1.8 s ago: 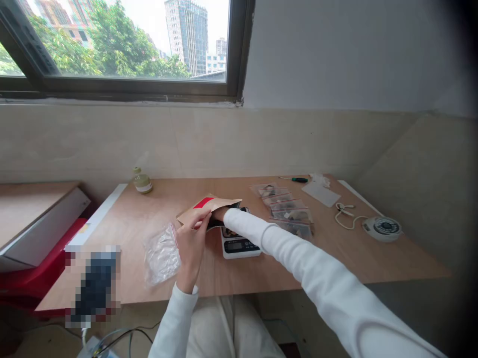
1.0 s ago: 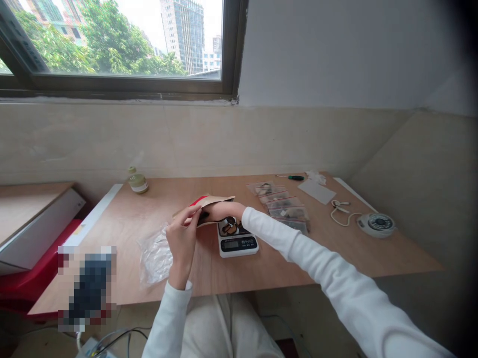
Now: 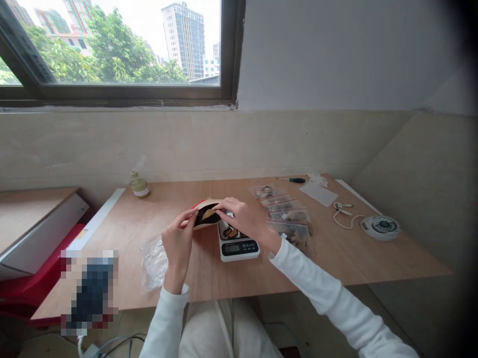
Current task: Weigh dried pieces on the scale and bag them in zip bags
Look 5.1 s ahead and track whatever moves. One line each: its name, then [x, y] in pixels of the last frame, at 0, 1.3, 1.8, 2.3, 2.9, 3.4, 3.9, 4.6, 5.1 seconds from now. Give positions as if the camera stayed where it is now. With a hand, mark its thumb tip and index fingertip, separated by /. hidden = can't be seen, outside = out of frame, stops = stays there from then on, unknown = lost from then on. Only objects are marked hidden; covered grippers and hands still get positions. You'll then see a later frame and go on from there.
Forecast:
brown kraft paper pouch: [203, 213] [201, 212] [199, 213] [199, 212] [193, 204] [190, 198] stops
clear zip bag with red seal: hidden hidden hidden hidden hidden [165, 254] [178, 252] [202, 247] [166, 249]
left hand: [196, 214]/[196, 211] [198, 214]/[197, 212] [205, 220]/[207, 218] [198, 216]/[198, 213] [174, 192]/[170, 187] [176, 248]/[170, 248] unknown

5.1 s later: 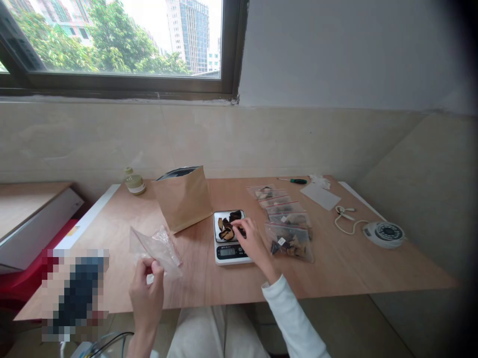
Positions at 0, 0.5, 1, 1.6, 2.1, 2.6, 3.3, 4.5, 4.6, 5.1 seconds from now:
clear zip bag with red seal: [155, 254] [157, 252] [164, 251] [165, 252] [166, 253] [154, 257] [201, 243] [201, 236] stops
small dark dried slice: hidden [241, 218] [272, 244] [271, 247] [217, 194] [174, 174] hidden hidden hidden hidden
left hand: [157, 263]/[158, 272] [156, 263]/[157, 272] [162, 261]/[163, 271] [164, 262]/[165, 272] [163, 263]/[164, 274] [154, 267]/[155, 278] [186, 252]/[187, 261] [203, 235]/[202, 243] [204, 235]/[204, 242] [196, 236]/[197, 242]
right hand: [233, 230]/[230, 228] [239, 219]/[239, 221] [277, 245]/[277, 244] [276, 247]/[275, 246] [223, 193]/[222, 193] [175, 172]/[176, 172] [212, 239]/[210, 236] [242, 220]/[240, 218] [233, 219]/[230, 218] [227, 229]/[224, 221]

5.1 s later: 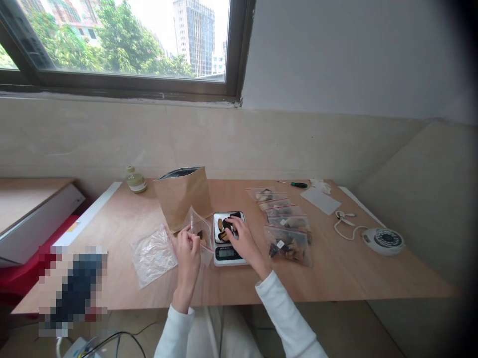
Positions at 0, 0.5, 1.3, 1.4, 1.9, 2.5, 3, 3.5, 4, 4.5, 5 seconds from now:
heap of brown dried slices: [227, 231] [228, 230] [207, 231] [205, 233] [196, 236] stops
dark dried slice: [235, 216] [235, 216] [235, 216] [235, 216] [235, 216] [235, 216] hidden hidden hidden [233, 217] [223, 209]
right hand: [227, 229]/[224, 221] [235, 230]/[228, 229] [203, 225]/[201, 221] [200, 225]/[200, 218] [220, 230]/[217, 221] [220, 231]/[217, 234] [208, 217]/[206, 212] [223, 232]/[224, 229] [220, 222]/[221, 224] [230, 214]/[228, 211] [221, 210]/[220, 210]

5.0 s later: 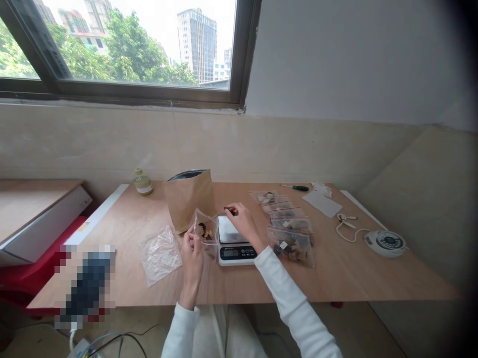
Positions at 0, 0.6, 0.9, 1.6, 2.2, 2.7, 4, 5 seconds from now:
clear zip bag with red seal: [205, 234] [206, 235] [215, 237] [230, 244] [240, 250] [231, 241] [222, 246] [223, 246]
heap of brown dried slices: [205, 232] [207, 236] [221, 243] [235, 248] [244, 255] [229, 245] [224, 249] [225, 249]
left hand: [199, 234]/[199, 242] [196, 236]/[199, 243] [192, 233]/[192, 229] [199, 230]/[204, 234] [210, 237]/[212, 238] [209, 238]/[211, 237] stops
right hand: [226, 211]/[225, 211] [207, 247]/[213, 223] [233, 226]/[221, 228] [256, 227]/[246, 231] [270, 235]/[263, 238] [238, 235]/[241, 216] [220, 232]/[221, 238] [227, 230]/[223, 238]

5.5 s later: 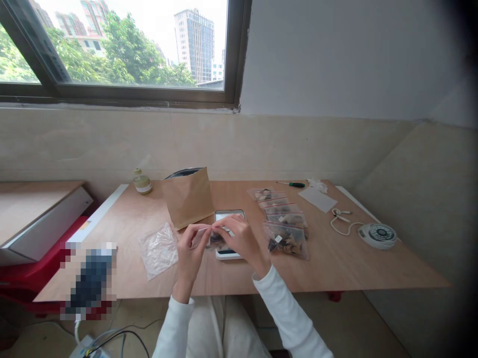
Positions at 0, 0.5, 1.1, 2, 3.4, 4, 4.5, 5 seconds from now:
clear zip bag with red seal: [217, 239] [214, 239] [214, 243] [219, 242] [224, 242] [228, 242] [234, 244] [286, 242]
heap of brown dried slices: [219, 242] [217, 242] [220, 246] [226, 245] [229, 246] [231, 246] [237, 253] [293, 248]
left hand: [209, 232]/[208, 231] [205, 232]/[205, 230] [205, 233]/[205, 232] [209, 234]/[212, 235] [223, 236]/[222, 237] [215, 223]/[221, 231] [202, 217]/[230, 228] [204, 211]/[223, 216]
right hand: [216, 229]/[214, 229] [217, 228]/[217, 230] [222, 232]/[222, 233] [236, 229]/[233, 230] [227, 234]/[227, 236] [244, 221]/[231, 232] [263, 222]/[246, 231] [302, 219]/[294, 226]

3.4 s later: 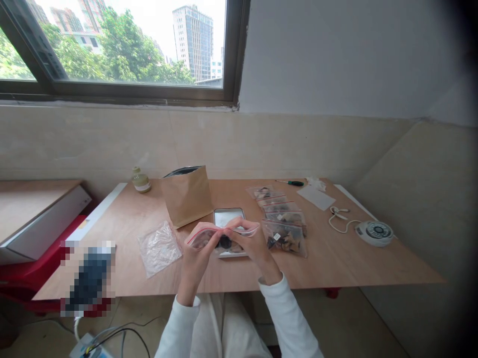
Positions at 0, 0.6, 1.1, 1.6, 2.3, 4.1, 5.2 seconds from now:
brown kraft paper pouch: [187, 196] [187, 196] [187, 196] [187, 196] [191, 198] [198, 215] [199, 208]
clear zip bag with red seal: [223, 240] [227, 240] [233, 242] [285, 240] [289, 234] [285, 234] [285, 234]
heap of brown dried slices: [228, 244] [230, 244] [236, 251] [292, 246] [291, 238] [286, 237] [286, 237]
left hand: [221, 234]/[221, 235] [214, 221]/[220, 229] [201, 215]/[229, 226] [203, 209]/[222, 214] [174, 173]/[173, 174] [196, 218]/[197, 216] [189, 205]/[190, 204]
right hand: [226, 232]/[226, 234] [243, 219]/[230, 230] [262, 220]/[245, 229] [301, 216]/[293, 224] [281, 224]/[295, 221] [205, 225]/[198, 225] [233, 218]/[228, 206]

